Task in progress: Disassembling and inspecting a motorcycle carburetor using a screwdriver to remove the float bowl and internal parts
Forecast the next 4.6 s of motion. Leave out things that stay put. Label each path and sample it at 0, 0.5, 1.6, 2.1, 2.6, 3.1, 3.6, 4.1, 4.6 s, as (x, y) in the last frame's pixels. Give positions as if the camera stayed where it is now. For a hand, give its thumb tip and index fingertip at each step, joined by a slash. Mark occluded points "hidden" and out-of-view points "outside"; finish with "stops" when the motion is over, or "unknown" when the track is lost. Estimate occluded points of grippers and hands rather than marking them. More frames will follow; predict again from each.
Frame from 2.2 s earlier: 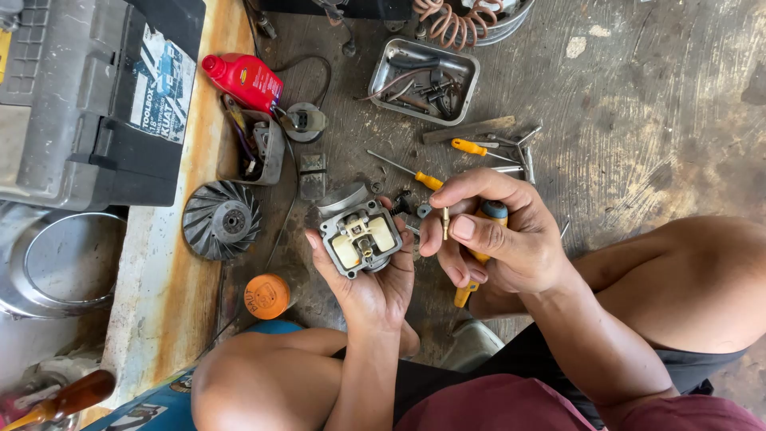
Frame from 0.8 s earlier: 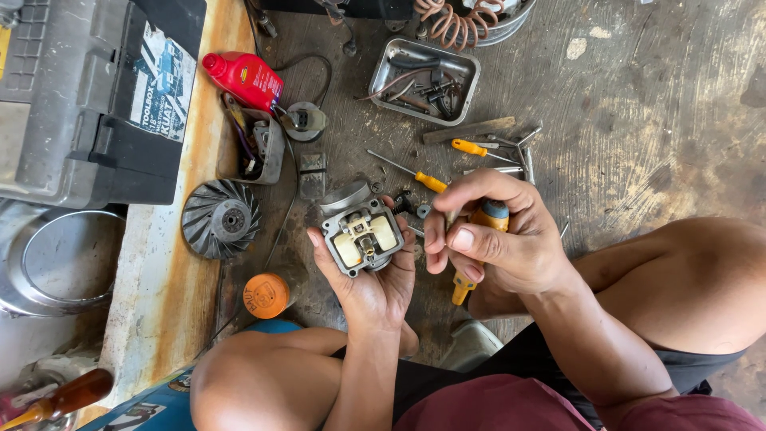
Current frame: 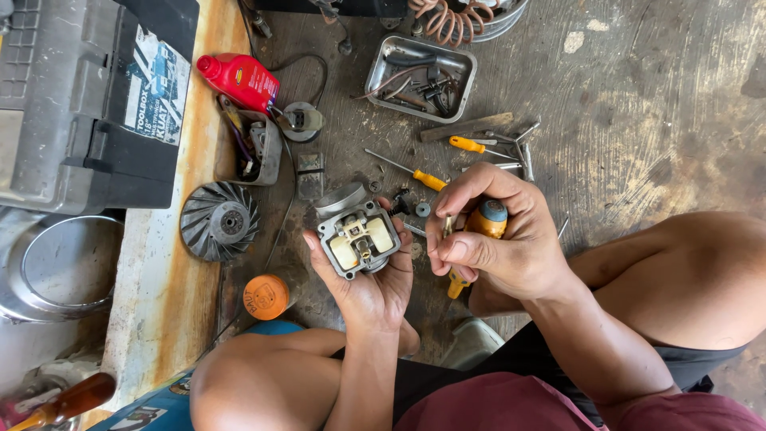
large yellow screwdriver with blue-grey cap: (476, 242) (479, 245) (467, 243) (467, 238) (473, 247) (472, 247) (473, 249) (462, 248) (450, 246)
small brass jet: (448, 225) (451, 228) hidden (446, 217) (440, 221) (441, 218) (433, 228) (425, 237) (418, 232)
right hand: (447, 248)/(453, 211) (455, 250)/(453, 216) (460, 199)/(443, 210) (457, 203)/(454, 194) (454, 224)/(448, 200) (455, 224)/(445, 198) (457, 226)/(450, 202) (437, 233)/(428, 202) (429, 236)/(417, 198)

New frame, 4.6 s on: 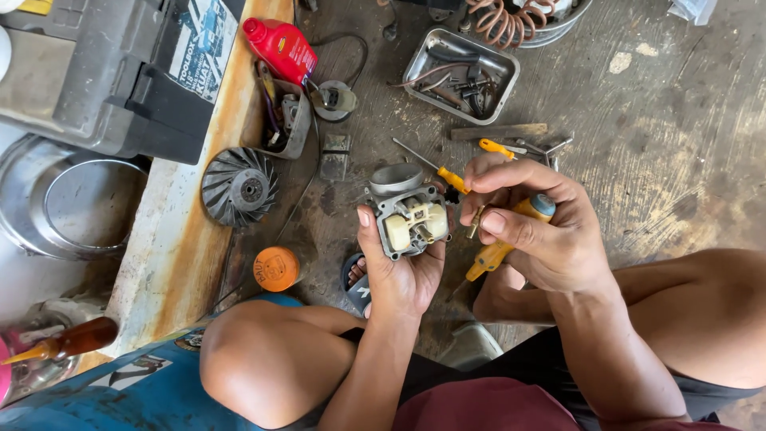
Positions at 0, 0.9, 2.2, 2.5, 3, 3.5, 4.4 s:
grey metal carburetor with cream floats: (410, 218) (410, 216) (402, 213) (401, 211) (396, 208) (408, 211) (415, 216)
large yellow screwdriver with blue-grey cap: (507, 238) (511, 232) (483, 215) (489, 227) (492, 233) (500, 234) (503, 219)
left hand: (358, 212)/(404, 181) (358, 209)/(409, 178) (433, 219)/(339, 177) (431, 215)/(337, 175) (406, 217)/(339, 182) (363, 195)/(389, 188) (372, 203)/(404, 188)
right hand: (486, 226)/(482, 187) (490, 205)/(482, 191) (472, 174)/(464, 166) (467, 190)/(452, 191) (468, 194)/(449, 198) (470, 202)/(450, 193) (457, 221)/(453, 203)

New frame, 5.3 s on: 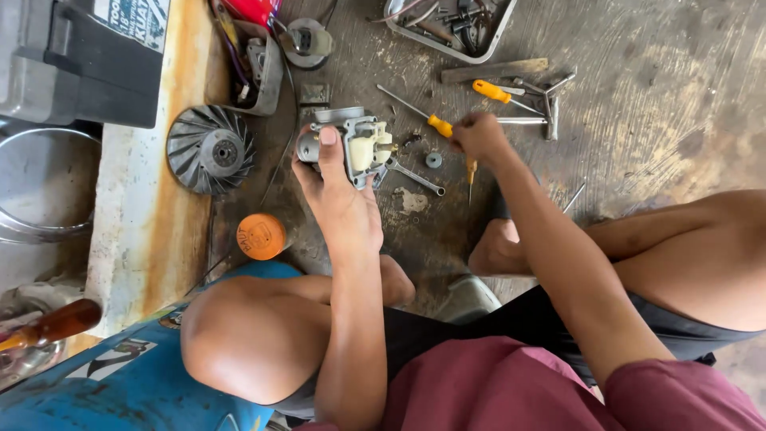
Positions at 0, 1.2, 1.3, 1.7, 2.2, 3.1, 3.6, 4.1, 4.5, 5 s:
grey metal carburetor with cream floats: (349, 148) (377, 145) (378, 147) (382, 153) (392, 159) (364, 208) (374, 256) (384, 200) (430, 204) (451, 234)
large yellow screwdriver with blue-grey cap: (472, 163) (553, 108) (589, 97) (658, 92) (663, 137) (644, 172) (641, 164) (548, 179) (590, 146) (615, 116)
left hand: (325, 128)/(308, 128) (384, 156)/(373, 134) (383, 160)/(375, 137) (382, 173)/(376, 125) (371, 179)/(393, 119) (383, 257)/(358, 152) (400, 317)/(347, 227) (407, 236)/(357, 163) (452, 211)/(379, 205) (486, 218)/(406, 253)
right hand: (457, 133)/(455, 133) (635, 65)/(561, 76) (564, 127)/(572, 52) (566, 136)/(591, 81) (634, 156)/(585, 133) (603, 198)/(565, 171) (631, 195)/(579, 181) (480, 208)/(478, 183) (500, 174)/(507, 168) (517, 141)/(489, 171)

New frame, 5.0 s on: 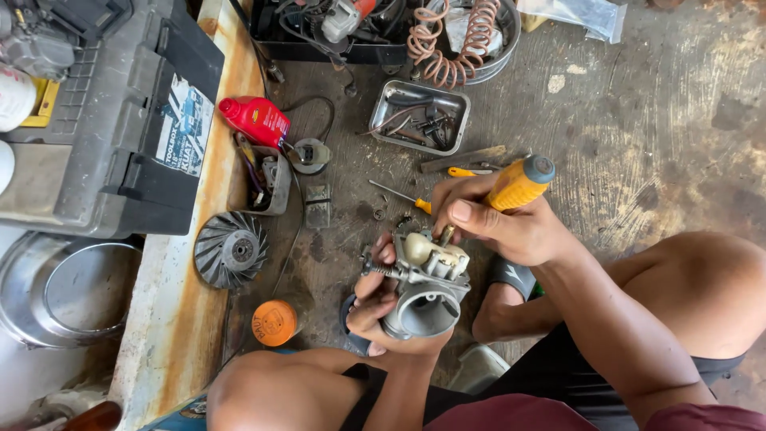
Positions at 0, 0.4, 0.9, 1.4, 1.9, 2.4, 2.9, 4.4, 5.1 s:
grey metal carburetor with cream floats: (426, 285) (431, 299) (443, 307) (444, 309) (432, 294) (432, 295) (429, 290) (435, 289) (440, 294)
large yellow screwdriver with blue-grey cap: (515, 188) (534, 203) (537, 211) (534, 210) (532, 201) (534, 202) (532, 200) (557, 223) (557, 231)
left hand: (454, 270)/(391, 302) (460, 289)/(395, 314) (436, 334)/(415, 342) (439, 333)/(423, 342) (444, 292)/(397, 309) (465, 297)/(397, 297) (468, 299)/(398, 289) (476, 305)/(402, 284) (463, 299)/(407, 300)
right hand: (454, 211)/(443, 233) (466, 229)/(454, 248) (469, 241)/(456, 255) (470, 241)/(458, 254) (469, 223)/(461, 241) (464, 231)/(462, 244) (461, 228)/(461, 240) (477, 223)/(466, 234) (476, 228)/(467, 237)

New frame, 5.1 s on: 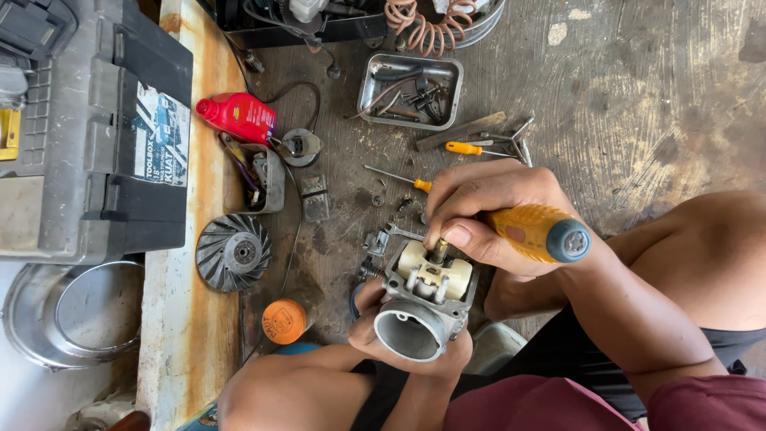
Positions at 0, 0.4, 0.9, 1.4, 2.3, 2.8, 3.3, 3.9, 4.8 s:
grey metal carburetor with cream floats: (425, 299) (425, 299) (422, 296) (416, 286) (387, 254) (388, 255) (390, 251) (387, 252) (376, 231)
large yellow screwdriver with blue-grey cap: (535, 232) (534, 233) (533, 232) (523, 223) (492, 265) (491, 273) (498, 235) (515, 218) (432, 241)
left hand: (450, 302)/(390, 309) (451, 295)/(392, 309) (461, 306)/(388, 300) (458, 297)/(381, 280) (380, 289)/(367, 210) (381, 290)/(371, 205) (377, 284)/(367, 206) (373, 288)/(361, 207) (384, 269)/(349, 205)
right hand: (445, 236)/(438, 246) (445, 236)/(438, 246) (443, 234)/(441, 244) (441, 228)/(443, 233) (426, 272)/(410, 266) (426, 275)/(407, 271) (425, 245)/(414, 243) (441, 219)/(428, 215) (433, 262)/(392, 203)

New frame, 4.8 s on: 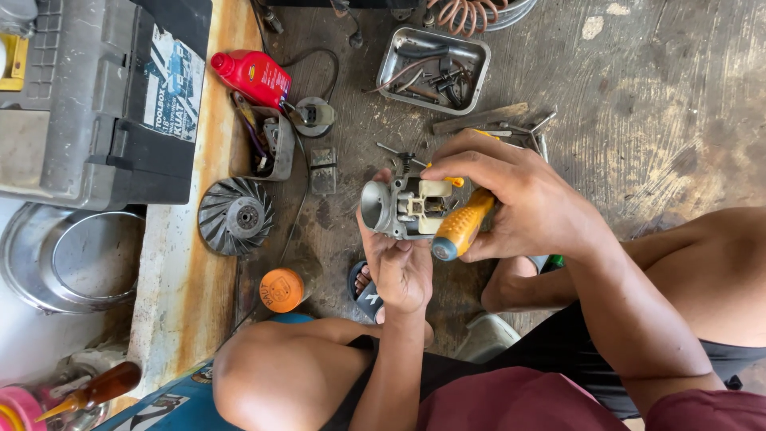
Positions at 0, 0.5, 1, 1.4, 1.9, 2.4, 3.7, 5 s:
grey metal carburetor with cream floats: (405, 207) (406, 207) (400, 204) (388, 212) (387, 214) (383, 214) (391, 222) (385, 214)
large yellow screwdriver with blue-grey cap: (464, 223) (468, 224) (448, 308) (420, 303) (420, 305) (485, 271) (512, 221) (569, 173)
left hand: (408, 246)/(378, 177) (406, 245)/(380, 173) (376, 237)/(372, 179) (369, 243)/(358, 185) (359, 243)/(362, 187) (344, 244)/(341, 191) (355, 235)/(356, 189) (411, 232)/(365, 216)
right hand: (460, 245)/(430, 178) (458, 247)/(429, 175) (421, 260)/(402, 240) (407, 255)/(402, 254) (404, 265)/(392, 251) (450, 225)/(458, 221) (459, 194)/(444, 185) (469, 201)/(516, 172)

